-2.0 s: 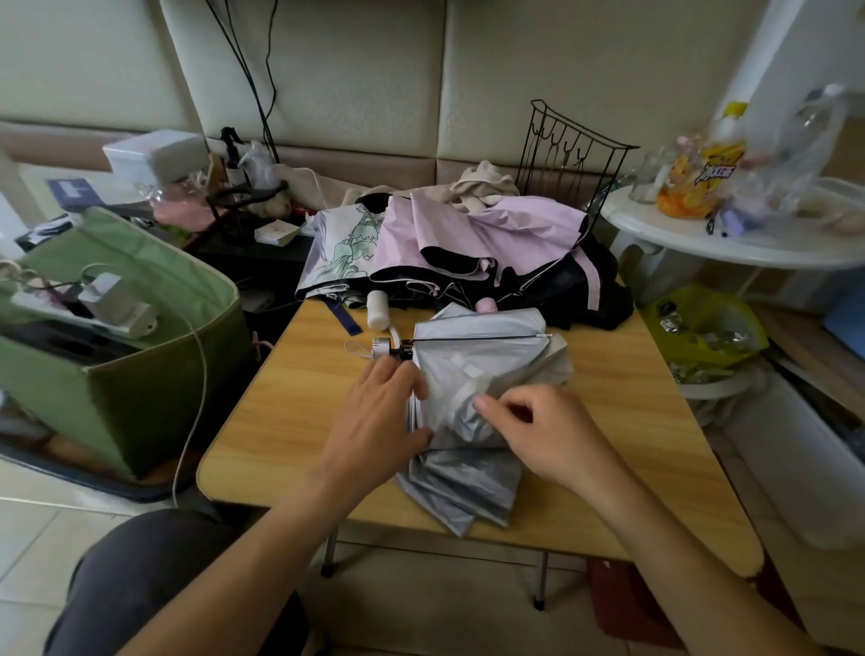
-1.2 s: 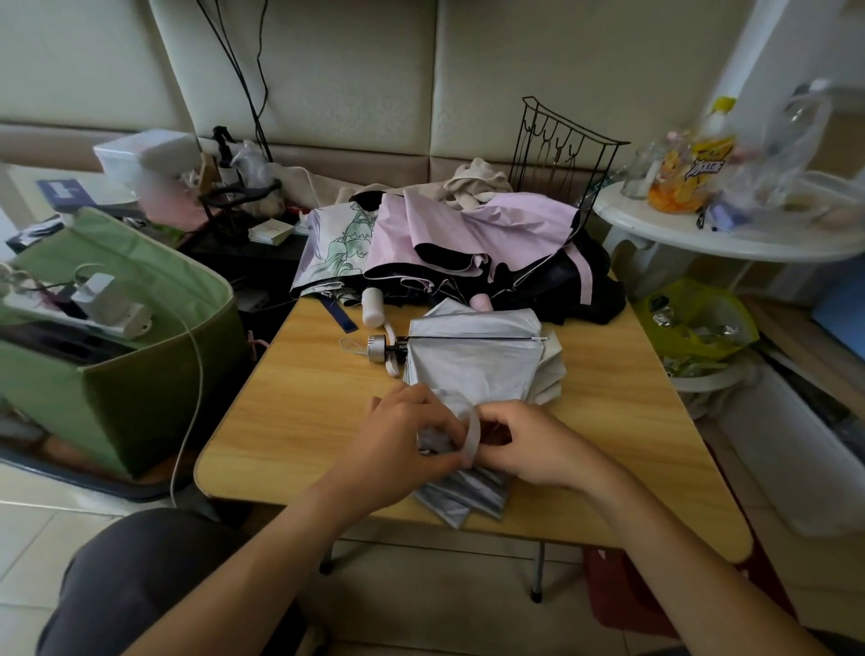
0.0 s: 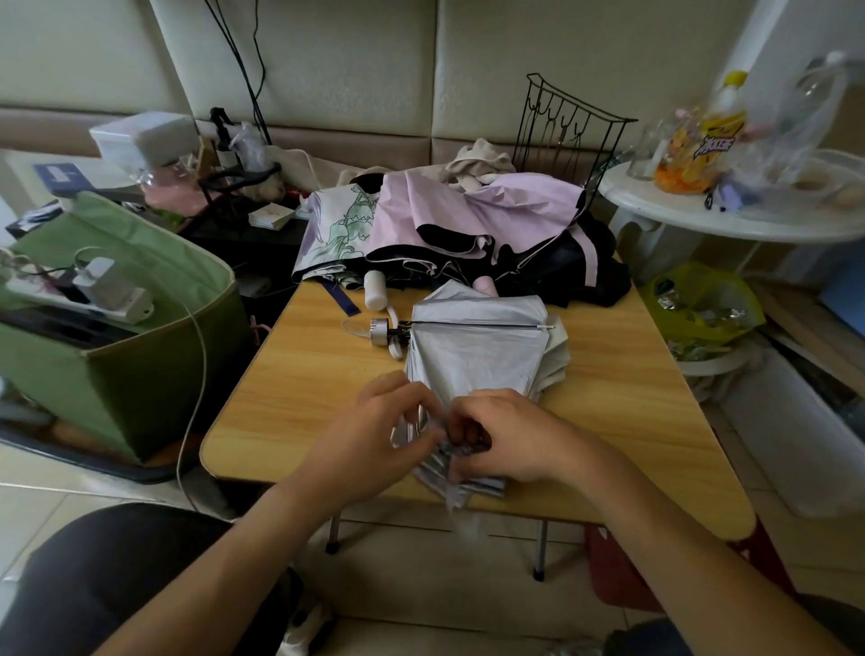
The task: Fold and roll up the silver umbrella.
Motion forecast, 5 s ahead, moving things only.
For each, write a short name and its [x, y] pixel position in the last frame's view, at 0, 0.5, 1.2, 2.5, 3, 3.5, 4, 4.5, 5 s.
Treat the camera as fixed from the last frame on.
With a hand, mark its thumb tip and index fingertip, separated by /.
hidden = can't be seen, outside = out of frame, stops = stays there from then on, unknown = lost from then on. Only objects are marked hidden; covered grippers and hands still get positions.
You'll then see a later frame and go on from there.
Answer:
left hand: [440, 431]/[439, 423] [441, 428]/[432, 412] [425, 393]/[417, 375] [466, 412]/[477, 370] [467, 444]/[472, 378] [473, 461]/[474, 379] stops
right hand: [447, 475]/[456, 440] [474, 466]/[474, 445] [477, 438]/[487, 429] [497, 484]/[493, 478] [506, 327]/[504, 326] [497, 305]/[511, 321] [514, 247]/[532, 249] [492, 310]/[486, 272] [491, 337]/[471, 314]

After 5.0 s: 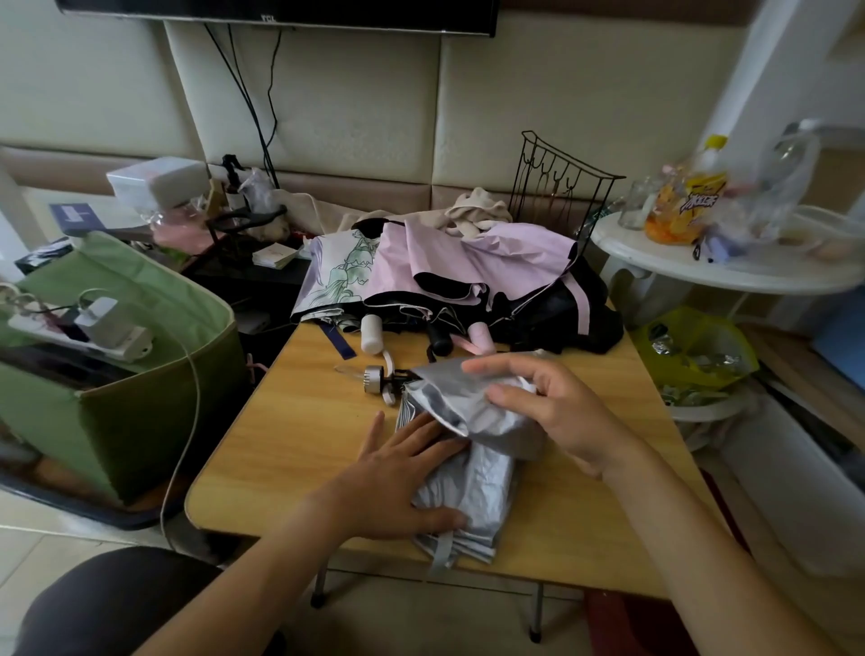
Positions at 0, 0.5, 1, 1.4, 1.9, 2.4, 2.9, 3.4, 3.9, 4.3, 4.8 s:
silver folding umbrella: [468, 433] [462, 431] [458, 438] [459, 437] [462, 437] [461, 439] [462, 438] [459, 445] stops
left hand: [468, 516]/[472, 426] [417, 377]/[431, 393] [442, 391]/[446, 399] [420, 369]/[438, 383] [416, 355]/[430, 377] [433, 367]/[435, 359] [451, 388]/[442, 341] [432, 411]/[442, 398] [420, 426]/[435, 421] [420, 457]/[429, 456] [416, 407]/[411, 442]
right hand: [483, 389]/[463, 367] [471, 384]/[488, 364] [470, 377]/[457, 364] [512, 377]/[500, 361] [523, 373]/[514, 350] [520, 370]/[523, 367] [510, 362]/[509, 365] [480, 421]/[485, 419] [471, 483]/[468, 470] [499, 497]/[472, 487] [504, 480]/[482, 470]

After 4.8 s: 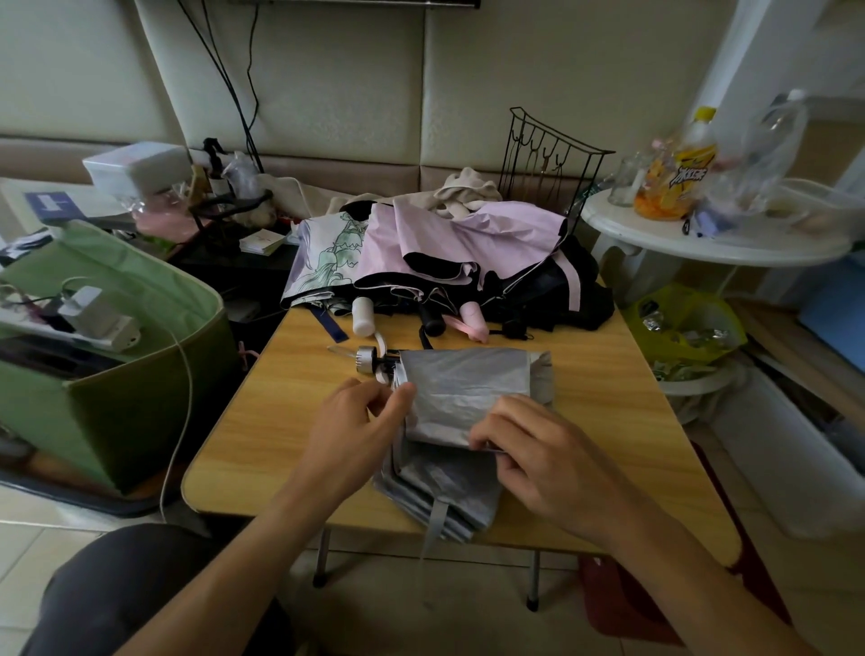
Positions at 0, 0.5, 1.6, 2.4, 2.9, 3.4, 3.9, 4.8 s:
left hand: [409, 385]/[405, 420] [444, 413]/[448, 373] [421, 351]/[401, 354] [420, 338]/[427, 348] [410, 353]/[421, 333] [373, 344]/[399, 391] [417, 375]/[432, 372] [420, 380]/[438, 379]
right hand: [498, 453]/[476, 444] [515, 406]/[499, 385] [522, 350]/[521, 349] [524, 341]/[524, 341] [518, 349]/[519, 348] [520, 352]/[518, 350] [506, 443]/[495, 446] [558, 351]/[518, 408]

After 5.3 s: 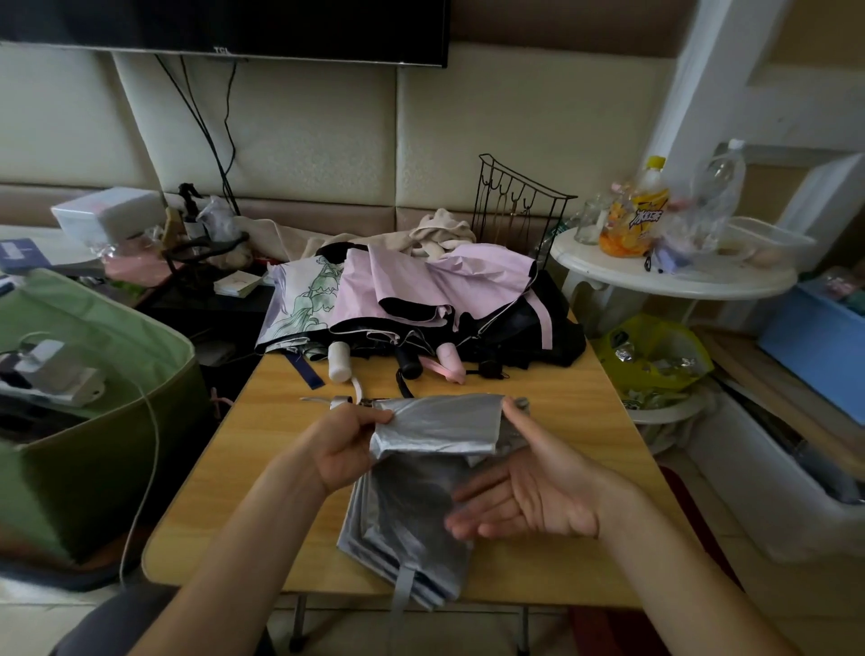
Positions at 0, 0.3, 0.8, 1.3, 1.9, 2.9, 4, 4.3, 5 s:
left hand: [395, 424]/[409, 423] [392, 435]/[406, 430] [395, 422]/[412, 413] [430, 466]/[429, 407] [424, 488]/[423, 417] [388, 408]/[365, 382] [408, 440]/[416, 425] [406, 439]/[419, 421] [390, 435]/[403, 409]
right hand: [503, 398]/[456, 491] [503, 392]/[489, 412] [498, 412]/[493, 389] [491, 424]/[487, 396] [440, 483]/[444, 472] [444, 443]/[453, 423] [449, 438]/[455, 412] [470, 451]/[469, 425] [455, 440]/[463, 417]

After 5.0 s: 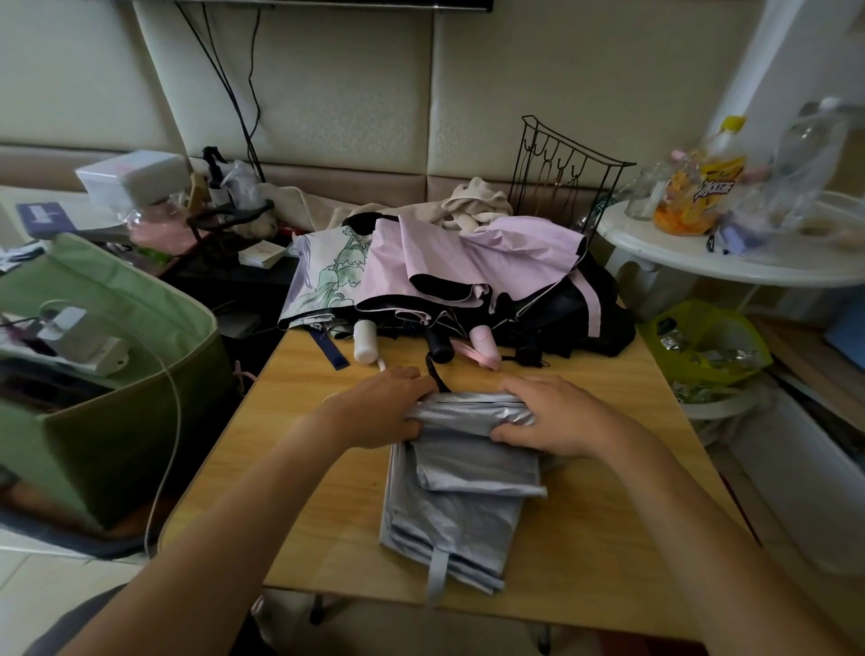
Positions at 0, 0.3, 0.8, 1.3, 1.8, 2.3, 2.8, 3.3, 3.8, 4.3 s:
silver folding umbrella: [462, 460] [468, 449] [464, 457] [459, 443] [456, 445] [458, 459] [464, 442] [462, 447] [467, 446] [469, 438]
left hand: [418, 424]/[432, 397] [422, 418]/[428, 394] [426, 419]/[434, 394] [417, 415]/[431, 385] [423, 420]/[431, 393] [414, 442]/[418, 414] [445, 440]/[431, 404] [454, 450]/[456, 419] [460, 465]/[454, 440] [457, 444]/[464, 410]
right hand: [489, 434]/[498, 409] [493, 421]/[495, 388] [489, 444]/[494, 411] [485, 434]/[489, 394] [482, 437]/[491, 412] [478, 461]/[488, 435] [470, 451]/[469, 403] [473, 455]/[464, 413] [479, 459]/[480, 432] [471, 473]/[495, 443]

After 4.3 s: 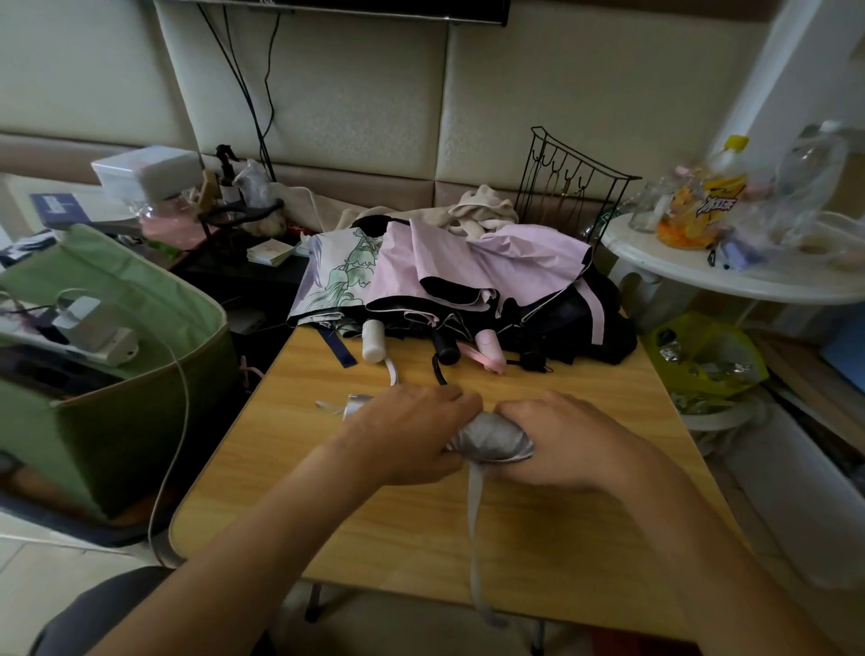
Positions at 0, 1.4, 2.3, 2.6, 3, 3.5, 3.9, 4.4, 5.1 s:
silver folding umbrella: [476, 437] [460, 421] [482, 460] [485, 381] [454, 368] [440, 357] [462, 373] [488, 390] [455, 381]
left hand: [464, 443]/[471, 410] [436, 419]/[444, 400] [450, 458]/[446, 442] [475, 437]/[463, 435] [469, 396]/[466, 408] [446, 377]/[445, 388] [450, 394]/[434, 386] [505, 442]/[477, 384] [467, 412]/[452, 413]
right hand: [478, 471]/[501, 443] [463, 446]/[487, 415] [512, 393]/[466, 395] [517, 435]/[481, 411] [493, 374]/[491, 404] [495, 366]/[499, 403] [490, 331]/[477, 366] [494, 369]/[496, 389] [476, 379]/[480, 419]

